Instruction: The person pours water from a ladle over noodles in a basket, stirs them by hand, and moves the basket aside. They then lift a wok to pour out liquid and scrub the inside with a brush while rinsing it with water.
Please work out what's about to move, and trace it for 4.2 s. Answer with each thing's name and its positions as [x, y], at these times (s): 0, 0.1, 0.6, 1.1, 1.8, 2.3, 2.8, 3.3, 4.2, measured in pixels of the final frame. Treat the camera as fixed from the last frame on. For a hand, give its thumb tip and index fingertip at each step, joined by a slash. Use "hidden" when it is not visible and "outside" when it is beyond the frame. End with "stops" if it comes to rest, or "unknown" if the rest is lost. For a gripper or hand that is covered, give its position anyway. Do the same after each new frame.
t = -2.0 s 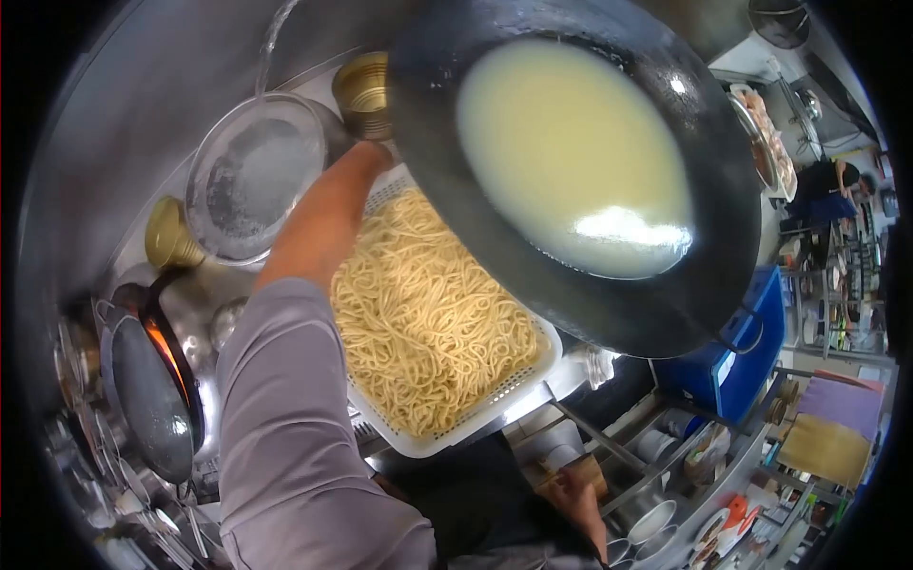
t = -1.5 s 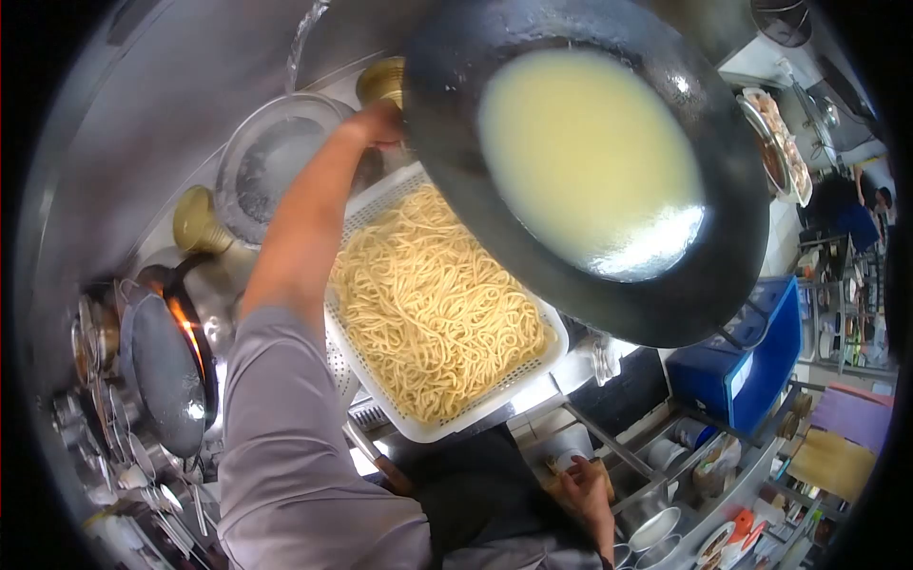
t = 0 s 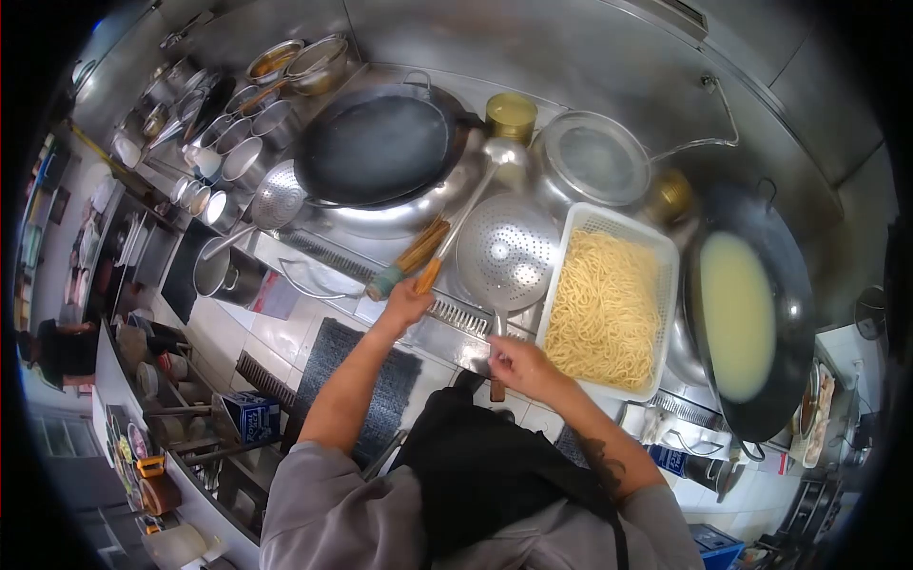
steel ladle with light wooden handle: [465, 214] [460, 202] [600, 197] [631, 232] [633, 297] [655, 365] [640, 359] [645, 388] [622, 268]
large perforated steel skimmer: [506, 256] [504, 255] [501, 267] [478, 248] [469, 247] stops
left hand: [432, 295]/[427, 293] [431, 292]/[425, 287] [513, 364]/[504, 356] [457, 331]/[448, 321] [599, 252]/[601, 257] [596, 241]/[597, 224] [565, 247]/[564, 241] [586, 300]/[590, 272] [587, 302]/[586, 263]
right hand: [492, 364]/[490, 345] [492, 333]/[491, 309] [582, 256]/[588, 243] [632, 282]/[635, 276] [655, 345]/[639, 331] [643, 449]/[659, 428] [629, 436]/[649, 417] [631, 464]/[651, 448] [648, 304]/[631, 289]

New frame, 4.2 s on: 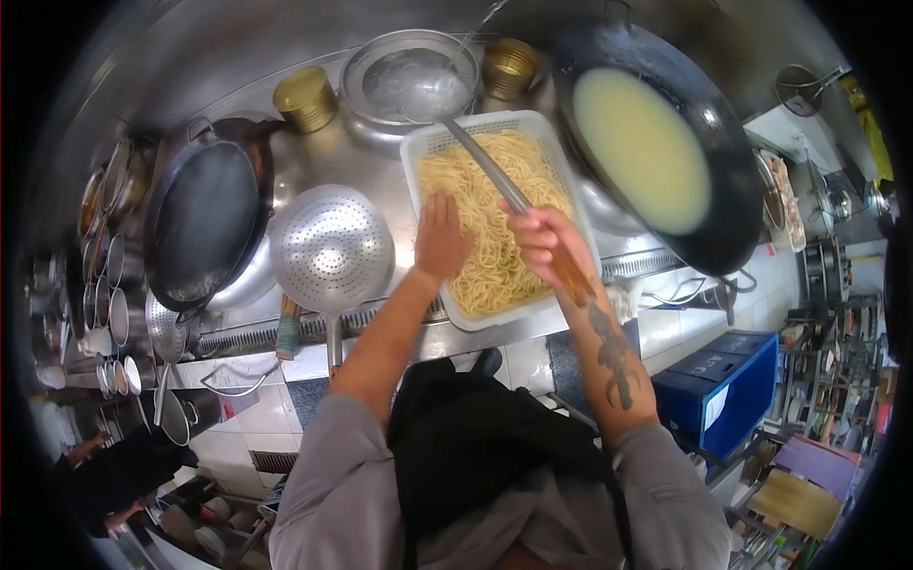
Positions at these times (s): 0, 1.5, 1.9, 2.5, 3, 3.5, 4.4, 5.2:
steel ladle with light wooden handle: [492, 174] [464, 136] [539, 181] [614, 243] [612, 242] [507, 124] [600, 243] [630, 248]
left hand: [474, 231]/[449, 194] [498, 234]/[488, 201] [471, 169]/[473, 172] [501, 191]/[495, 188] [351, 327]/[339, 317] [374, 356]/[351, 347] [501, 182]/[506, 185] [500, 204]/[504, 198]
right hand: [531, 212]/[502, 206] [483, 164]/[467, 167] [593, 227]/[562, 218] [655, 326]/[640, 296] [658, 326]/[647, 292] [520, 171]/[518, 171] [655, 290]/[625, 281] [682, 343]/[668, 310]

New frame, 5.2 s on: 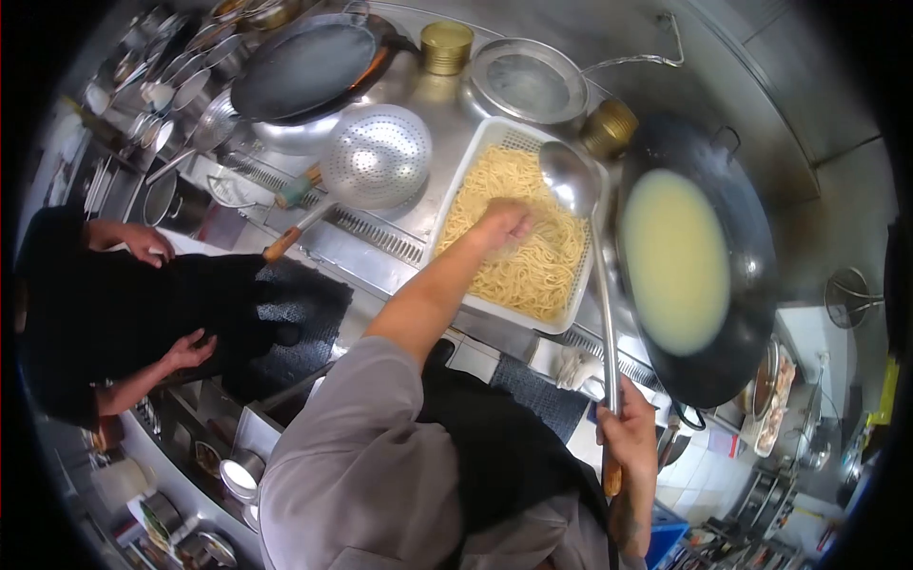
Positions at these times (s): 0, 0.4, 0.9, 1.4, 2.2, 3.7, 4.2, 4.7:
steel ladle with light wooden handle: [603, 292] [723, 317] [743, 374] [737, 374] [745, 394] [740, 390] [755, 399] [736, 435]
large black two-handled wok: [690, 261] [690, 261] [690, 261] [690, 261] [690, 261] [690, 261] [687, 264] [708, 283]
left hand: [526, 211]/[533, 210] [538, 240]/[531, 241] [553, 272]/[555, 267] [582, 347]/[567, 347] [520, 479]/[512, 464] [562, 488]/[550, 483] [699, 429]/[703, 420] [751, 439]/[751, 431]
right hand: [599, 412]/[605, 373] [683, 424]/[702, 390] [701, 434]/[720, 418] [701, 429]/[714, 414] [718, 424]/[729, 408] [716, 424]/[721, 407] [718, 450]/[724, 438] [692, 481]/[692, 483]

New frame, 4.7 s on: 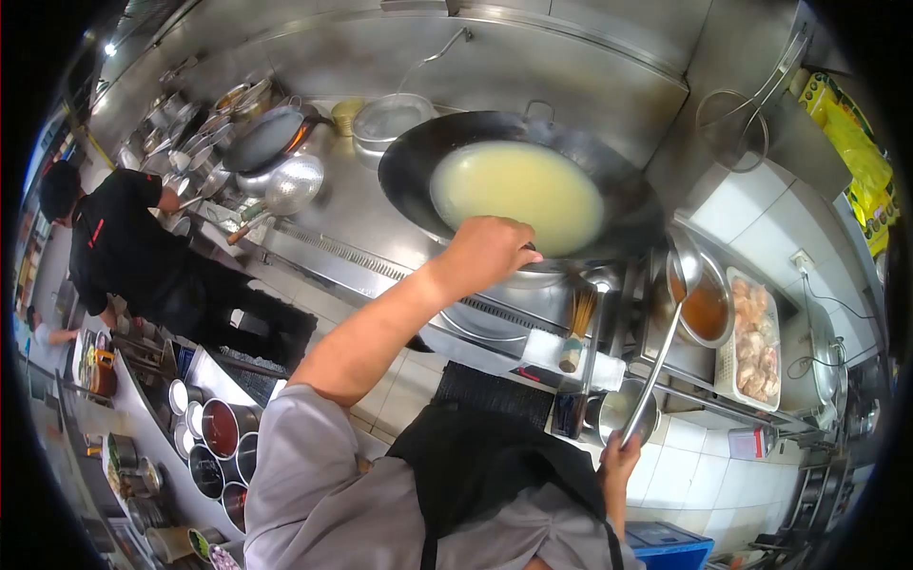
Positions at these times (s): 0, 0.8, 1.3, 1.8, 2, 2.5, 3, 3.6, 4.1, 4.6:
steel ladle with light wooden handle: [660, 356] [638, 353] [646, 340] [651, 316] [651, 313] [654, 298] [657, 281] [673, 254] [682, 200] [679, 201]
large black two-handled wok: [519, 190] [529, 183] [527, 172] [521, 163] [524, 163] [518, 158] [520, 149] [517, 140] [514, 132] [508, 121]
left hand: [537, 259]/[527, 247] [550, 211]/[536, 195] [536, 171]/[522, 160] [502, 120]/[485, 113] [497, 113]/[481, 107] [487, 93]/[474, 87] [478, 76]/[462, 70] [474, 55]/[462, 54] [486, 37]/[460, 39] [506, 21]/[479, 25]
right hand: [615, 433]/[616, 436] [605, 429]/[607, 430] [611, 417]/[614, 418] [610, 392]/[611, 394] [610, 387]/[611, 390] [610, 375]/[611, 379] [610, 363]/[611, 365] [626, 334]/[626, 335] [664, 271]/[665, 273] [668, 273]/[669, 277]

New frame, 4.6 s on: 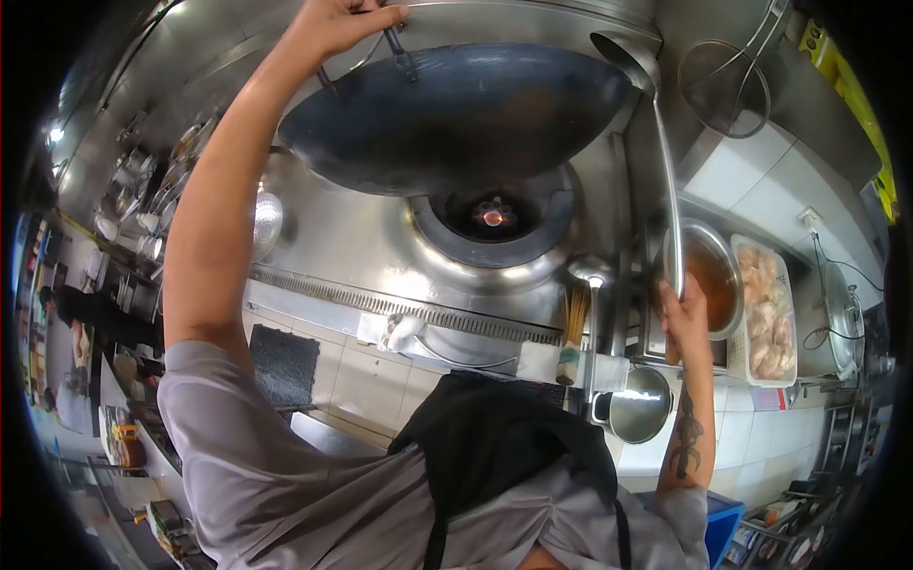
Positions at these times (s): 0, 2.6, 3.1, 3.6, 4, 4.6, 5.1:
steel ladle with light wooden handle: [671, 192] hidden hidden [665, 286] [641, 305] [633, 313] [642, 314]
large black two-handled wok: [456, 117] hidden hidden [583, 101] [594, 151] [616, 162] [636, 168]

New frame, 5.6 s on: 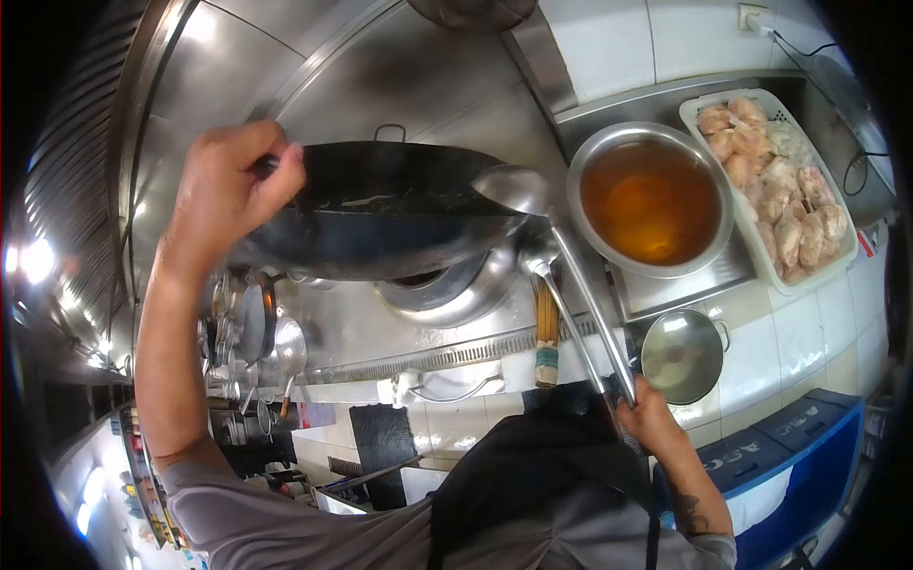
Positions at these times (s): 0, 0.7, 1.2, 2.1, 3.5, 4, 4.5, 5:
steel ladle with light wooden handle: [586, 292] [562, 279] [498, 271] [462, 246] [294, 413] [318, 382] [311, 387] [311, 387]
large black two-handled wok: [374, 208] [391, 252] [393, 271] [398, 247] stops
steel ladle with dark handle: [576, 335] [576, 335] [576, 335] [576, 335] hidden hidden [601, 334] [592, 338]
left hand: [296, 153]/[274, 162] [309, 355]/[301, 369] [369, 410]/[357, 424] [383, 392]/[374, 400] [312, 416]/[311, 407] [331, 401]/[325, 401] [308, 383]/[298, 372] [376, 397]/[366, 395]
right hand: [621, 402]/[627, 392] [612, 388]/[617, 378] [538, 396]/[542, 379] [524, 358]/[523, 330] [411, 446]/[397, 412] [549, 386]/[562, 372] [614, 403]/[628, 391] [591, 410]/[592, 416]

